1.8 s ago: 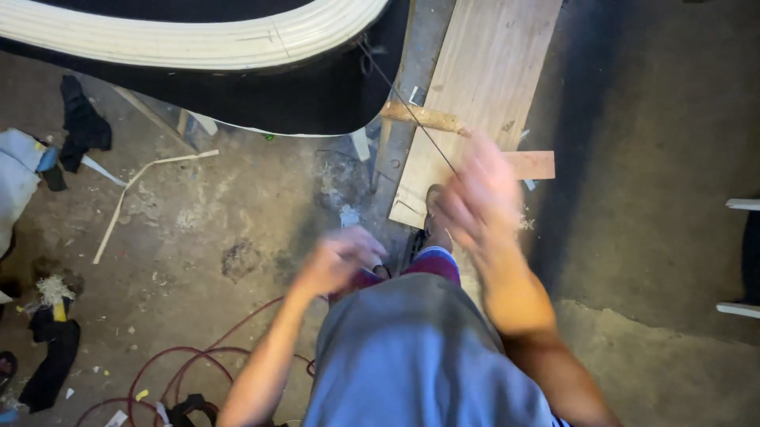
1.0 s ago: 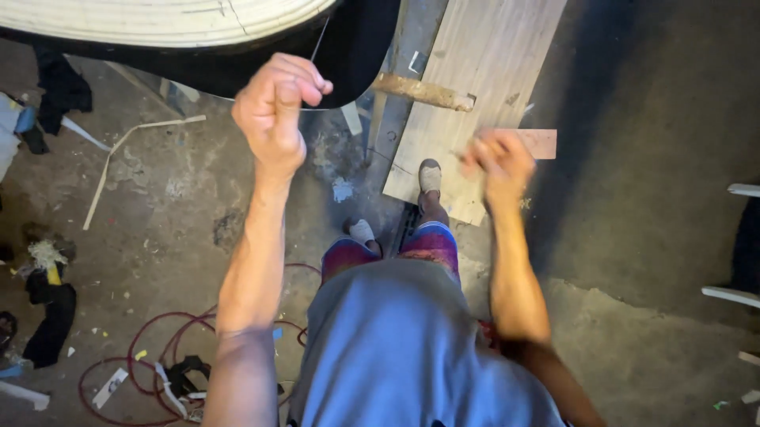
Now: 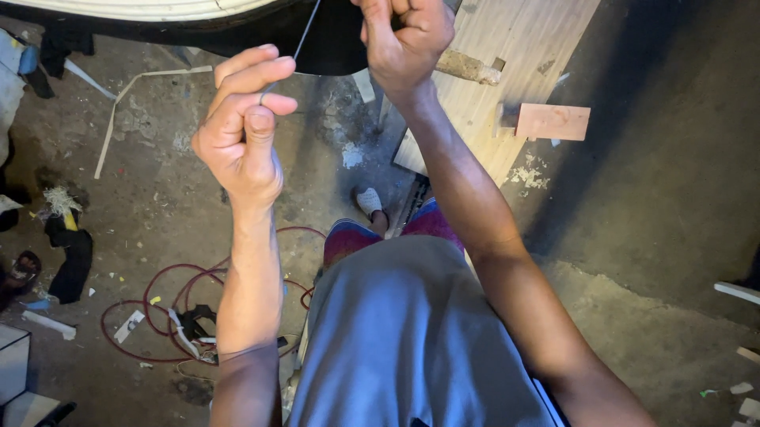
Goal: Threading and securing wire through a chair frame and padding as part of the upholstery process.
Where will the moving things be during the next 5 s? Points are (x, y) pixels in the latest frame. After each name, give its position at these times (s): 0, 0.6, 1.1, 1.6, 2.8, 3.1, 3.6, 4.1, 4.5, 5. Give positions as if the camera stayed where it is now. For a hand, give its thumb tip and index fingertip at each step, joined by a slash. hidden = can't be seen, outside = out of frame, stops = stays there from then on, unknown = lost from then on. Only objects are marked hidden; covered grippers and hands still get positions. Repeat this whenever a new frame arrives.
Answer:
long black thread: (305, 33) (307, 34) (311, 35) (373, 102) (391, 139) (400, 125) (447, 152) (338, 21) (419, 90) hidden
curved upholstery needle: hidden hidden hidden (317, 5) (395, 225) (492, 178) (478, 75) (471, 24) outside hidden
left hand: (260, 112)/(297, 108) (261, 113)/(300, 109) (263, 113)/(304, 108) (391, 165)/(400, 167) (415, 261)/(418, 273) (346, 247)/(358, 250) (290, 35)/(326, 33) (280, 52)/(327, 66) (341, 162)/(342, 142) (355, 164)/(349, 154)
right hand: outside/(375, 24) outside/(383, 39) outside/(361, 38) outside (502, 227)/(518, 214) (445, 192)/(448, 175) (613, 238)/(621, 245) outside outside outside

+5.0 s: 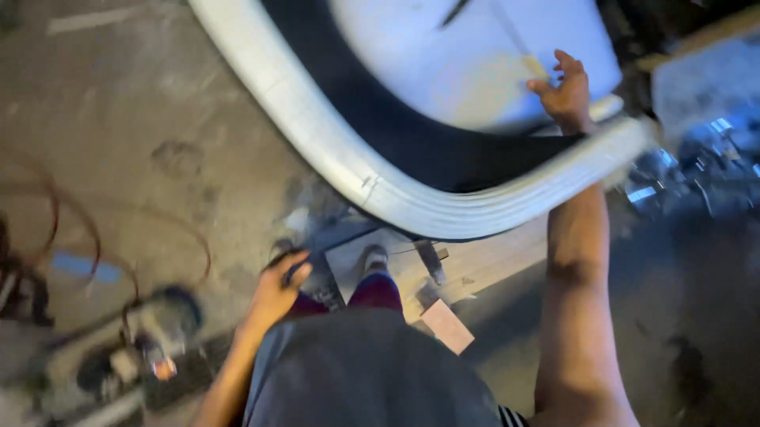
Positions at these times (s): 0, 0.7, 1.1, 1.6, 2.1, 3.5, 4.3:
long black thread: hidden hidden hidden (312, 279) (308, 277) (304, 256) (301, 261)
awl with pale wooden handle: (525, 56) (732, 134) (457, 310) (397, 298) (384, 305) (300, 316) (227, 325)
left hand: (307, 270)/(308, 255) (344, 253)/(355, 246) (414, 252)/(427, 240) (422, 228)/(434, 222) (426, 229)/(434, 227) (432, 235)/(436, 232) (417, 223)/(437, 226)
right hand: (530, 82)/(552, 52) (744, 114)/outside (506, 315)/(493, 281) (463, 303)/(460, 269) (455, 309)/(460, 272) (458, 314)/(462, 276) (502, 292)/(519, 263)

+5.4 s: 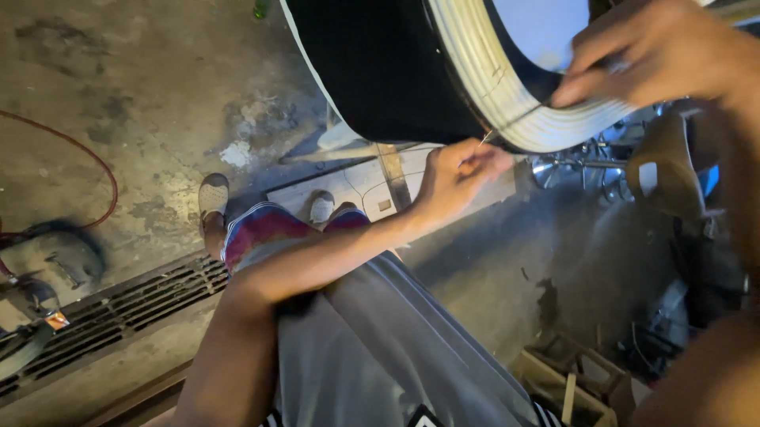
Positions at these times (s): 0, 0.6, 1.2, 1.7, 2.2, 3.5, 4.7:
long black thread: (370, 190) (518, 168) (470, 175) (428, 205) (415, 217) (434, 253) (446, 243)
awl with pale wooden handle: (540, 107) (579, 20) (620, 59) hidden hidden hidden hidden
left hand: (505, 162)/(503, 168) (470, 131)/(485, 136) (475, 139)/(471, 143) (500, 116)/(489, 132) (486, 129)/(473, 134) (485, 115)/(483, 120) (475, 132)/(454, 107)
right hand: (572, 89)/(583, 85) (547, 7)/(548, 12) (593, 146)/(589, 145) (441, 215)/(439, 210) (385, 238)/(381, 236) (500, 150)/(489, 144) (499, 145)/(488, 144)

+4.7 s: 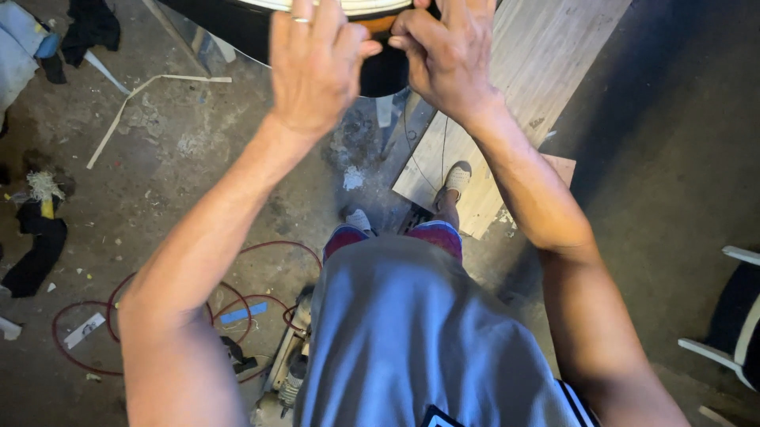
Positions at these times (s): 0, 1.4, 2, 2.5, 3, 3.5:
long black thread: (444, 148) (510, 99) (388, 62) (390, 61) (416, 98) (442, 137)
left hand: (385, 34)/(346, 38) (359, 21)/(324, 41) (362, 27)/(348, 24) (380, 34)/(377, 29) (408, 39)/(379, 33) (411, 42)/(381, 31)
right hand: (396, 29)/(405, 30) outside (468, 13)/(476, 17) (461, 46)/(462, 49) (429, 44)/(412, 58) (426, 36)/(388, 57)

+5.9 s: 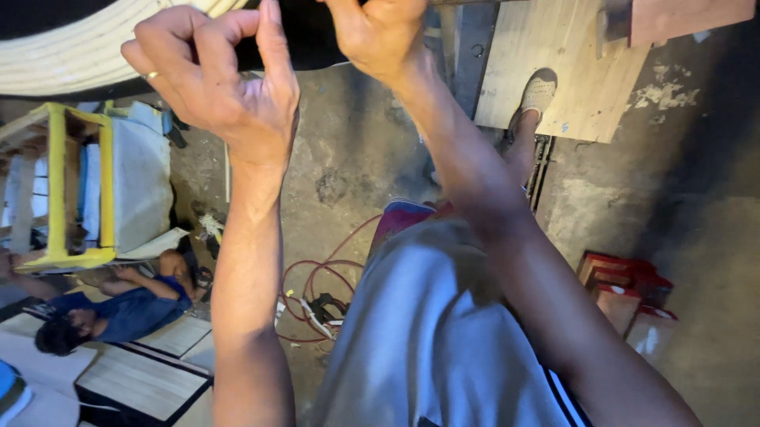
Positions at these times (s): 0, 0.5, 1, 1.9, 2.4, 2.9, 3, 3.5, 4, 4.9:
long black thread: hidden outside outside (276, 61) (346, 13) (409, 285) (470, 107) outside (260, 32) (278, 69)
left hand: (267, 4)/(247, 29) (253, 10)/(247, 18) (259, 24)/(254, 18) (276, 117)/(313, 108) (276, 186)/(332, 193) (278, 216)/(335, 190) (310, 122)/(365, 77) (216, 114)/(290, 90) (241, 119)/(280, 112) (272, 156)/(315, 141)

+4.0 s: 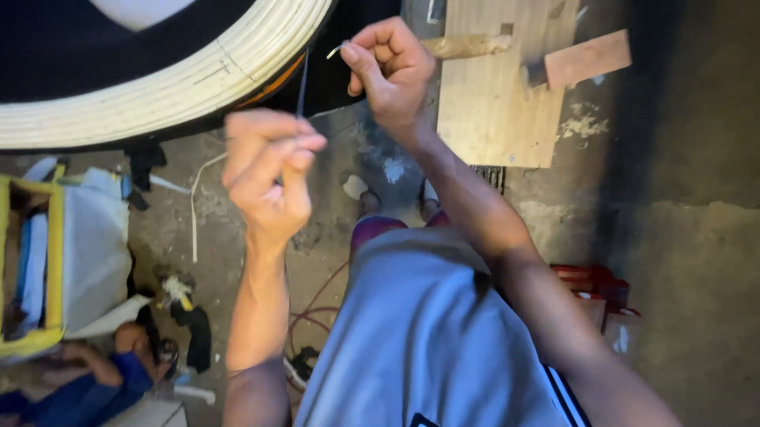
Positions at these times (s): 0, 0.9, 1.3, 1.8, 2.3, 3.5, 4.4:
long black thread: (303, 85) (312, 113) (312, 112) (321, 111) (334, 93) hidden (309, 58)
curved upholstery needle: (334, 51) (323, 43) (321, 41) (319, 47) (319, 45) hidden hidden
left hand: (303, 147)/(324, 143) (317, 178)/(341, 168) (321, 178)/(343, 168) (334, 176)/(356, 167) (377, 148)/(389, 152) (316, 216)/(328, 244) (270, 159)/(304, 150)
right hand: (347, 44)/(358, 50) (340, 46)/(347, 44) (337, 40)/(342, 42) (326, 44)/(338, 40) (337, 57)/(340, 26) (483, 326)/(490, 328) (513, 268)/(507, 277)

